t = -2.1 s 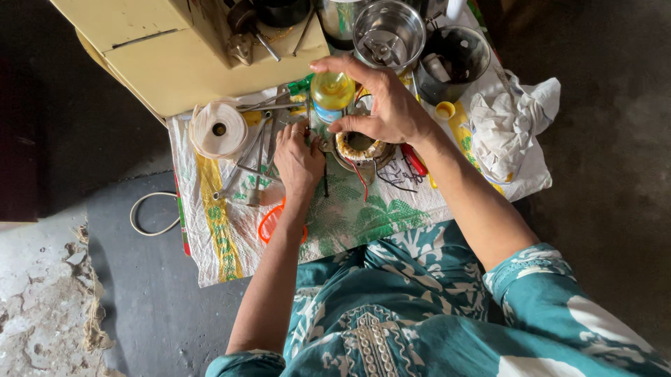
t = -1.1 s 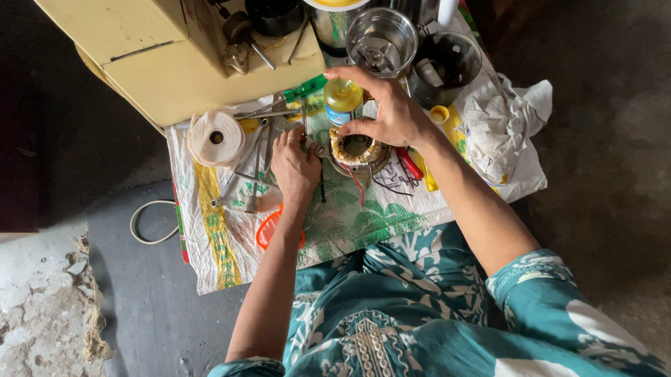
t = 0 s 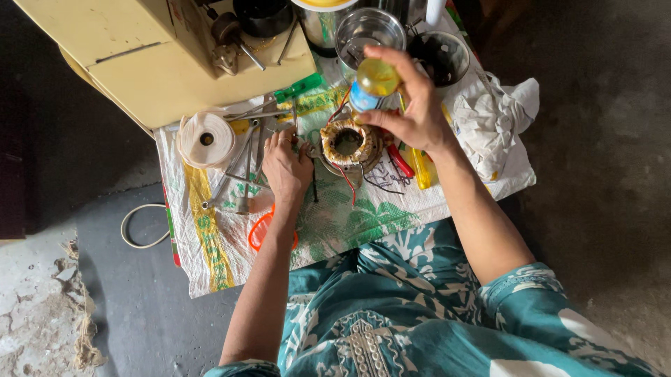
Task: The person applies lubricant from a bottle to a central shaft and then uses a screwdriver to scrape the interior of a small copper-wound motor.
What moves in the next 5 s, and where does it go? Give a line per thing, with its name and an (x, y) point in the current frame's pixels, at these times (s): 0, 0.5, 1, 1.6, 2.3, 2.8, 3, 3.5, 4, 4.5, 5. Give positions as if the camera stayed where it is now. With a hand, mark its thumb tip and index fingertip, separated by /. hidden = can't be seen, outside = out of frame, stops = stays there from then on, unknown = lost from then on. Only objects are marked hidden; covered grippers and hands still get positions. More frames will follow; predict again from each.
small oil bottle with blue label: (371, 87) (397, 120) (399, 148) (390, 156) (385, 164) (384, 158) (388, 152) (427, 121) (390, 147) (359, 151) (296, 142)
left hand: (304, 147)/(295, 133) (302, 147)/(294, 132) (303, 147)/(294, 131) (302, 148)/(296, 129) (301, 148)/(296, 131) (303, 149)/(298, 131) (304, 149)/(299, 131) (300, 144)/(286, 125) (401, 197)/(374, 116) (379, 177)/(358, 128) (315, 155)/(290, 128)
right hand: (359, 120)/(369, 55) (379, 152)/(402, 95) (378, 173)/(405, 136) (379, 175)/(403, 138) (382, 180)/(397, 150) (374, 177)/(391, 136) (375, 171)/(399, 128) (452, 122)/(425, 107) (411, 138)/(385, 136) (390, 167)/(386, 182) (424, 125)/(445, 100)

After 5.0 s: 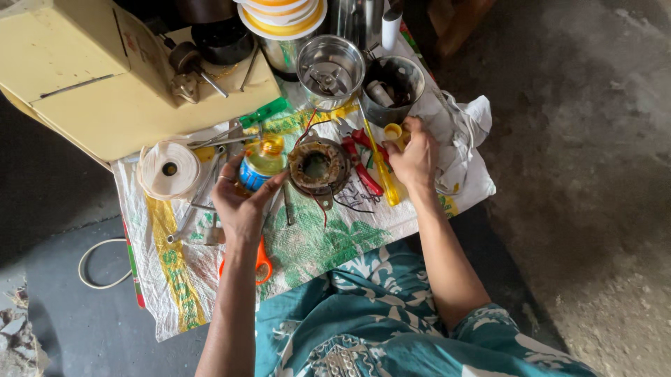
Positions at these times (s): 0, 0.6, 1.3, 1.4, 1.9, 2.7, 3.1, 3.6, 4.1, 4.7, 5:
small oil bottle with blue label: (261, 164) (225, 163) stops
small yellow and white bottle cap: (393, 132) (348, 170) (279, 169) (280, 168) (213, 164) (305, 157) (303, 157) (235, 156) (260, 159) (278, 166) (285, 163)
green-handled screwdriver: (241, 124) (241, 124) (241, 124) (241, 124) (241, 124) (241, 124) (241, 124) (241, 124) (256, 125) (354, 167) (341, 166)
left hand: (281, 176)/(254, 151) (278, 167)/(266, 154) (261, 167)/(272, 157) (265, 170)/(272, 155) (196, 161)/(212, 151) (303, 148)/(308, 138) (299, 150)/(306, 141) (215, 150)/(240, 154) (242, 152)/(263, 151) (265, 142)/(280, 144) (274, 141)/(284, 142)
right hand: (388, 142)/(406, 118) (346, 181)/(385, 144) (374, 158)/(382, 145) (367, 158)/(377, 146) (341, 166)/(352, 154) (212, 261)/(201, 232) (223, 222)/(217, 203) (273, 120)/(268, 114) (279, 115)/(267, 109) (369, 171)/(370, 159) (355, 176)/(355, 167)

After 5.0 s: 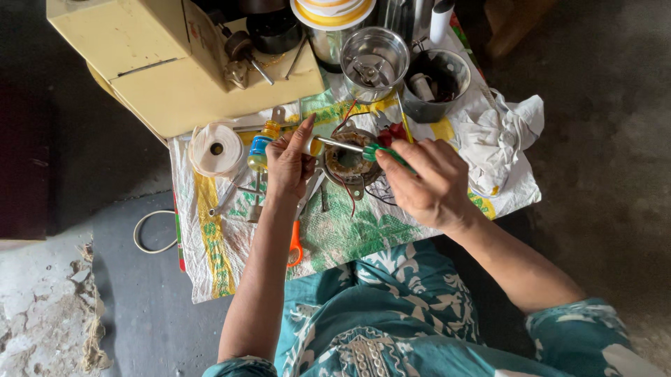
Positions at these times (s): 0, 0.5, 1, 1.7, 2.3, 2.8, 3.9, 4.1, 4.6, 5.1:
small yellow and white bottle cap: (312, 146) (314, 151) (303, 142) (265, 153) (276, 151) (312, 161) (330, 161) (331, 166) (309, 138) (273, 145)
green-handled screwdriver: (367, 152) (369, 170) (376, 191) (386, 188) (400, 191) (404, 196) (379, 186) (393, 180) (396, 196) (419, 198)
left hand: (305, 125)/(315, 128) (311, 132)/(304, 148) (283, 123)/(304, 134) (240, 149)/(248, 135) (255, 144)/(261, 130) (290, 146)/(311, 153) (334, 143)/(326, 158) (340, 153)/(334, 159) (285, 132)/(310, 125) (247, 143)/(272, 134)
right hand: (380, 163)/(380, 154) (380, 185)/(383, 176) (405, 194)/(399, 193) (403, 201)/(406, 187) (415, 205)/(418, 195) (426, 209)/(429, 197) (395, 206)/(396, 194) (413, 192)/(410, 185) (426, 199)/(415, 201) (436, 211)/(437, 203)

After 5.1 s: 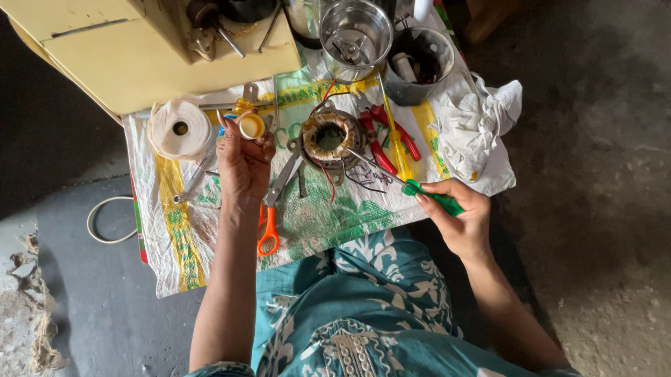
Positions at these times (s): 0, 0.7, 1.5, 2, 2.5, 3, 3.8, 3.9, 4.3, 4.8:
small yellow and white bottle cap: (252, 127) (261, 127) (296, 135) (325, 145) (332, 141) (334, 134) (245, 127) (248, 132) (253, 133) (263, 132)
green-handled screwdriver: (406, 185) (399, 191) (404, 186) (401, 176) (397, 173) (380, 188) (392, 190) (392, 185) (387, 184) (393, 187)
left hand: (222, 124)/(250, 114) (233, 123)/(259, 115) (270, 124)/(299, 121) (311, 134)/(325, 135) (330, 131)/(332, 130) (329, 126)/(335, 116) (224, 128)/(240, 112) (227, 133)/(244, 117) (232, 134)/(247, 122) (243, 132)/(255, 122)
right hand: (422, 199)/(424, 191) (413, 206)/(416, 197) (420, 203)/(423, 192) (418, 194)/(424, 180) (414, 193)/(415, 184) (401, 198)/(399, 207) (408, 204)/(411, 199) (403, 201)/(408, 195) stops

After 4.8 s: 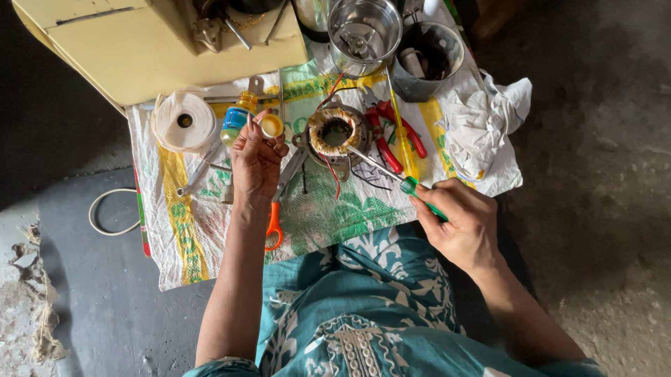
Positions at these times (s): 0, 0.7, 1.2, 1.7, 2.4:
small yellow and white bottle cap: (272, 126) (285, 133) stops
green-handled screwdriver: (404, 182) (403, 159) (414, 163) (409, 186) (384, 190)
left hand: (252, 125)/(263, 115) (272, 128)/(280, 122) (267, 129)/(276, 122) stops
right hand: (414, 200)/(419, 189) (417, 176)/(423, 167) (428, 181)/(435, 171) (420, 202)/(427, 195) (392, 209)/(399, 203)

